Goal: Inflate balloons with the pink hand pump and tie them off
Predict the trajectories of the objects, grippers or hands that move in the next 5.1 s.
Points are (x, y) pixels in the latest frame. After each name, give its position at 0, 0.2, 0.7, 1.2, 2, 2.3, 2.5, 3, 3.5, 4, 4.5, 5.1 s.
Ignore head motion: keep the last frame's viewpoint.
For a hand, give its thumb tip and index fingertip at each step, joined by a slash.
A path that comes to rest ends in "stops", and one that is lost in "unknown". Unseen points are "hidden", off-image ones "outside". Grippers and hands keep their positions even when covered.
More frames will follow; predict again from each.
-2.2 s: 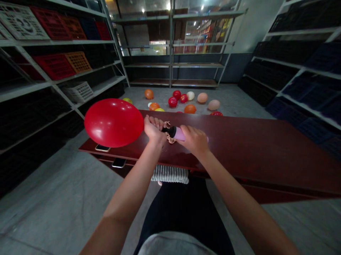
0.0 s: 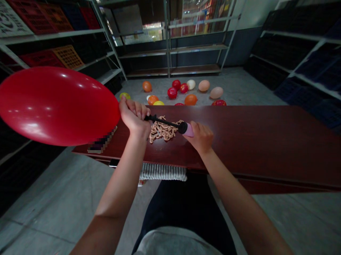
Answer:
red balloon: (59, 106) (89, 97) (120, 105) (52, 110) (115, 100) (111, 98) (94, 97) (77, 95) (115, 104) (69, 106) (85, 105) (122, 120)
left hand: (120, 94)/(132, 113) (138, 95)/(147, 112) (157, 103)/(164, 119) (121, 101)/(133, 120) (156, 99)/(167, 116) (154, 100)/(165, 118) (148, 98)/(159, 117) (141, 95)/(152, 115) (159, 101)/(169, 118) (130, 100)/(141, 118) (139, 99)/(146, 116) (153, 113)/(157, 123)

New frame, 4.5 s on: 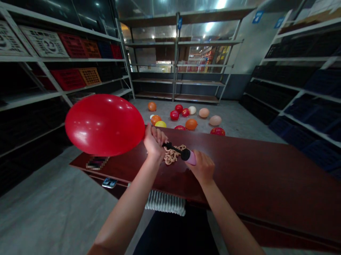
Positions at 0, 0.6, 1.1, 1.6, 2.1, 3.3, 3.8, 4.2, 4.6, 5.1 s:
red balloon: (105, 125) (130, 139) (114, 132) (113, 139) (118, 123) (110, 145) (92, 142) (91, 147) (112, 136) (106, 115)
pink hand pump: (188, 155) (183, 157) (194, 178) (177, 160) (182, 159) (180, 164) (200, 172) (196, 168) (185, 157) (201, 147)
left hand: (150, 123)/(154, 140) (159, 136)/(161, 147) (147, 134)/(145, 145) (148, 134)/(146, 146) (152, 128)/(148, 137) (151, 140)/(150, 152) (138, 135)/(134, 147) (139, 136)/(136, 150) (155, 130)/(153, 144) (146, 115)/(144, 126)
right hand: (187, 157)/(192, 152) (187, 160)/(188, 153) (208, 188)/(206, 175) (188, 170)/(186, 155) (191, 171)/(193, 157) (189, 169)/(189, 159) (207, 180)/(210, 165) (202, 176)/(205, 165) (190, 166)/(193, 156) (206, 158)/(210, 148)

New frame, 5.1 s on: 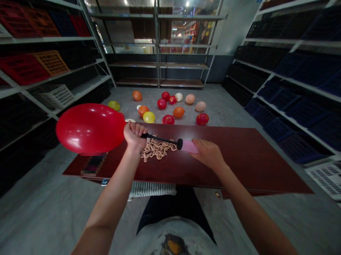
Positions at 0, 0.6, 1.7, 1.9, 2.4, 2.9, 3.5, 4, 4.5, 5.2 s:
red balloon: (91, 128) (114, 125) (107, 122) (113, 125) (108, 130) (112, 131) (136, 135) (116, 140) (120, 137) (118, 144)
pink hand pump: (184, 145) (177, 141) (184, 144) (176, 144) (177, 144) (190, 148) (189, 149) (184, 150) (187, 149) (183, 151)
left hand: (132, 121)/(132, 132) (147, 120)/(148, 131) (143, 119)/(144, 130) (148, 121)/(150, 134) (145, 123)/(145, 134) (146, 127)/(148, 139) (166, 133)/(171, 144) (147, 134)/(149, 144) (149, 133)/(153, 144) (152, 135)/(155, 146)
right hand: (190, 151)/(193, 142) (180, 148)/(184, 141) (187, 152)/(190, 145) (179, 151)/(182, 144) (178, 150)/(183, 141) (190, 153)/(194, 145) (190, 153)/(191, 145) (185, 156)/(188, 145) stops

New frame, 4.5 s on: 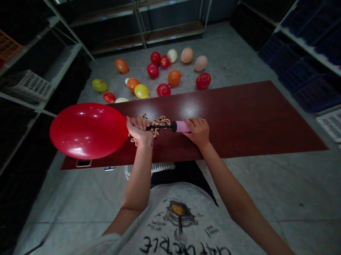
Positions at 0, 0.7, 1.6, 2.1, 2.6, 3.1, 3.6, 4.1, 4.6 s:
red balloon: (89, 131) (93, 137) (81, 129) (56, 129) (48, 132) (66, 121) (38, 115) (41, 112) (76, 112)
pink hand pump: (179, 126) (174, 129) (162, 129) (166, 127) (171, 125) (160, 127) (169, 121) (167, 117) (164, 120)
left hand: (129, 116)/(136, 128) (134, 118)/(140, 130) (125, 113)/(132, 127) (111, 110)/(115, 125) (103, 108)/(110, 122) (123, 108)/(129, 123) (102, 100)/(106, 114) (101, 93)/(111, 107) (127, 99)/(132, 113)
right hand: (181, 131)/(185, 120) (180, 133)/(182, 123) (166, 134)/(169, 122) (172, 132)/(175, 118) (176, 130)/(180, 119) (163, 134)/(167, 122) (175, 127)/(180, 114) (171, 123)/(177, 111) (167, 127)/(173, 113)

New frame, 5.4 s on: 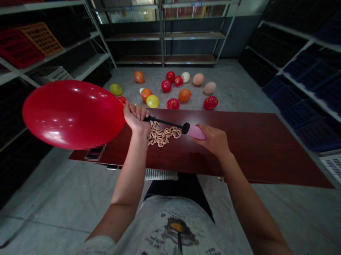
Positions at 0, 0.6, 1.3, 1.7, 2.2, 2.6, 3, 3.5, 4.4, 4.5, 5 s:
red balloon: (74, 115) (101, 111) (109, 122) (108, 122) (108, 120) (110, 120) (93, 118) (82, 122) (91, 102) (87, 101) (75, 102)
pink hand pump: (191, 130) (179, 132) (189, 139) (189, 138) (186, 137) (176, 135) (180, 133) (183, 132) (183, 130) (184, 131) (180, 129)
left hand: (128, 100)/(134, 115) (150, 109)/(153, 123) (145, 113)/(149, 127) (142, 112)/(147, 126) (142, 111)/(148, 125) (144, 113)/(150, 125) (133, 111)/(138, 122) (127, 110)/(134, 122) (135, 100)/(139, 113) (132, 99)/(136, 111) (129, 96)/(138, 112)
right hand: (191, 137)/(197, 126) (178, 140)/(183, 128) (194, 145)/(196, 135) (194, 145)/(196, 134) (187, 143)/(190, 133) (178, 142)/(181, 131) (184, 140)/(188, 129) (189, 138)/(191, 129) (187, 135)/(191, 128) (190, 136)/(194, 128) (184, 135)/(188, 126)

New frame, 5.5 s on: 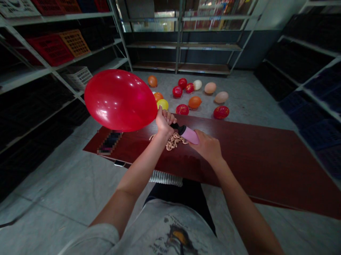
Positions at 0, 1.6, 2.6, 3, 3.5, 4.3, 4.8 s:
red balloon: (121, 101) (120, 105) (182, 109) (198, 110) (194, 108) (191, 113) (196, 110)
pink hand pump: (188, 133) (189, 133) (185, 155) (187, 151) stops
right hand: (189, 140)/(194, 132) (192, 141)/(196, 131) (188, 162)/(186, 147) (184, 137)/(174, 126) (185, 134)/(179, 125) (184, 134)/(184, 133) (188, 131)/(187, 130)

